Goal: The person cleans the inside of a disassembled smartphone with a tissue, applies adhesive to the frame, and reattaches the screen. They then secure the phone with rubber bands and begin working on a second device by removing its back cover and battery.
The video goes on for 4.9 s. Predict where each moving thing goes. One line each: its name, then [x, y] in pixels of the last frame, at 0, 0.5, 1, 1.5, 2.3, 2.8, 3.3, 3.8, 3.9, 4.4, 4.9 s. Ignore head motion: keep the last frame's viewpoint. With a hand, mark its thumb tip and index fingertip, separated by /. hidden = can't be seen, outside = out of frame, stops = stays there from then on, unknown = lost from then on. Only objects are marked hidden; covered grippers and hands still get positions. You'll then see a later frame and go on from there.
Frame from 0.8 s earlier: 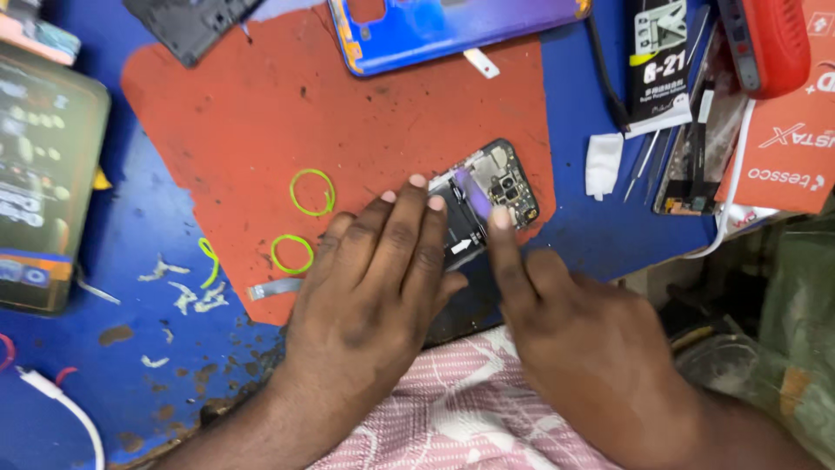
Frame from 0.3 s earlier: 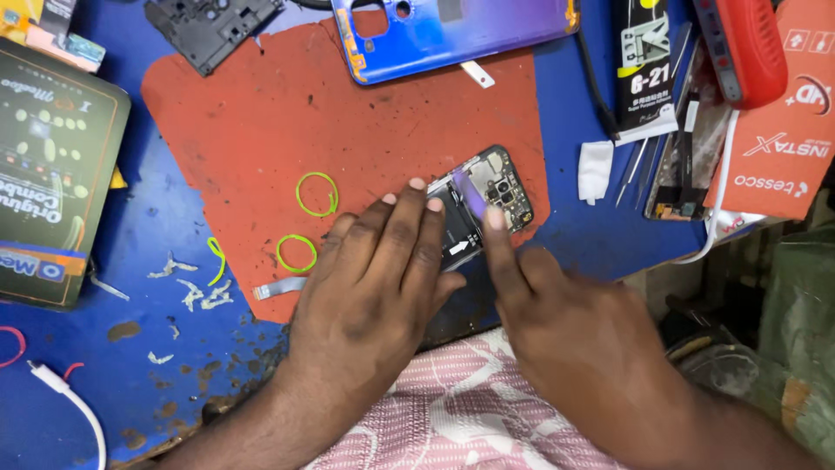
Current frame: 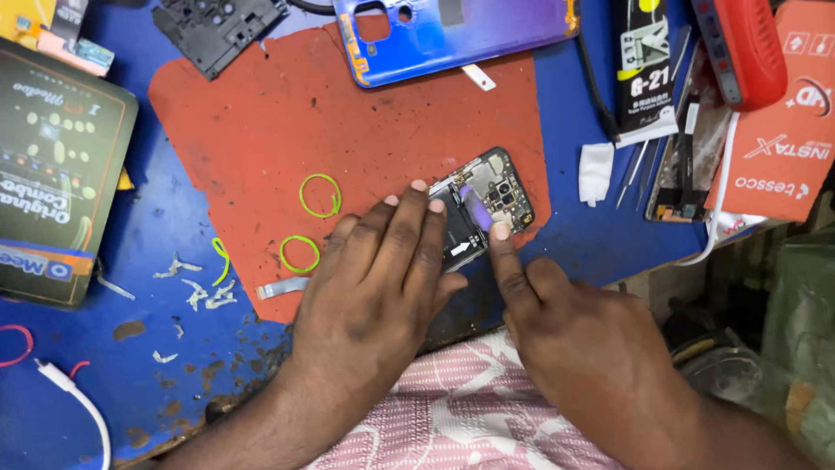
purple toothbrush: [484, 217] [504, 164] [642, 109] [541, 165] [515, 173] [506, 188] [493, 207] [487, 206] [508, 177] [491, 191] [483, 211]
disassembled smartphone with exposed battery and board: [451, 222] [447, 228] [418, 231] [412, 212] [404, 196] [412, 196] stops
left hand: [457, 282]/[432, 208] [453, 288]/[432, 209] [391, 281]/[437, 158] [376, 251]/[445, 159] [395, 227]/[439, 190] [389, 238]/[433, 197] [395, 256]/[433, 197] [383, 262]/[432, 187] [381, 251]/[432, 186] [373, 252]/[424, 191] [384, 251]/[431, 185]
right hand: [515, 306]/[497, 219] [563, 249]/[545, 187] [658, 114]/[660, 98] [557, 159]/[552, 144] [542, 162]/[524, 165] [514, 169]/[512, 174] [539, 194]/[538, 190] [530, 204]/[530, 196] [533, 196]/[537, 194] [496, 192]/[510, 191] [513, 194]/[528, 197]

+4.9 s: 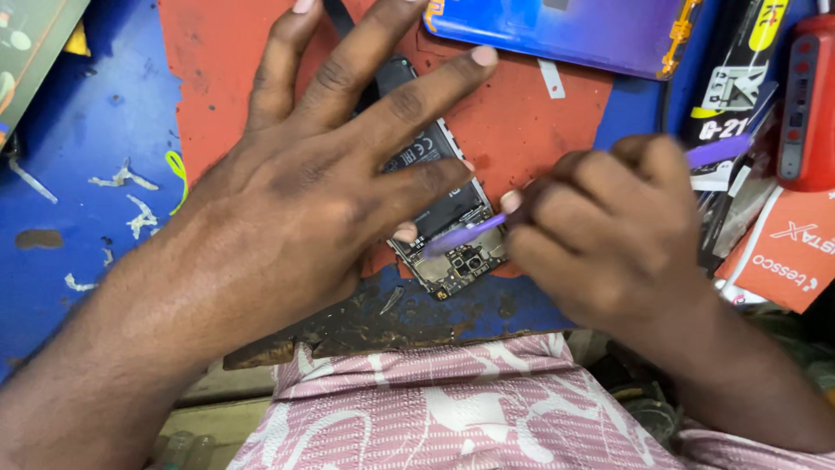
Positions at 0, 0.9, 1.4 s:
purple toothbrush: [498, 222] [515, 205] [495, 221]
right hand: [536, 213]/[553, 222] [519, 225]/[533, 220] [525, 222]/[530, 215]

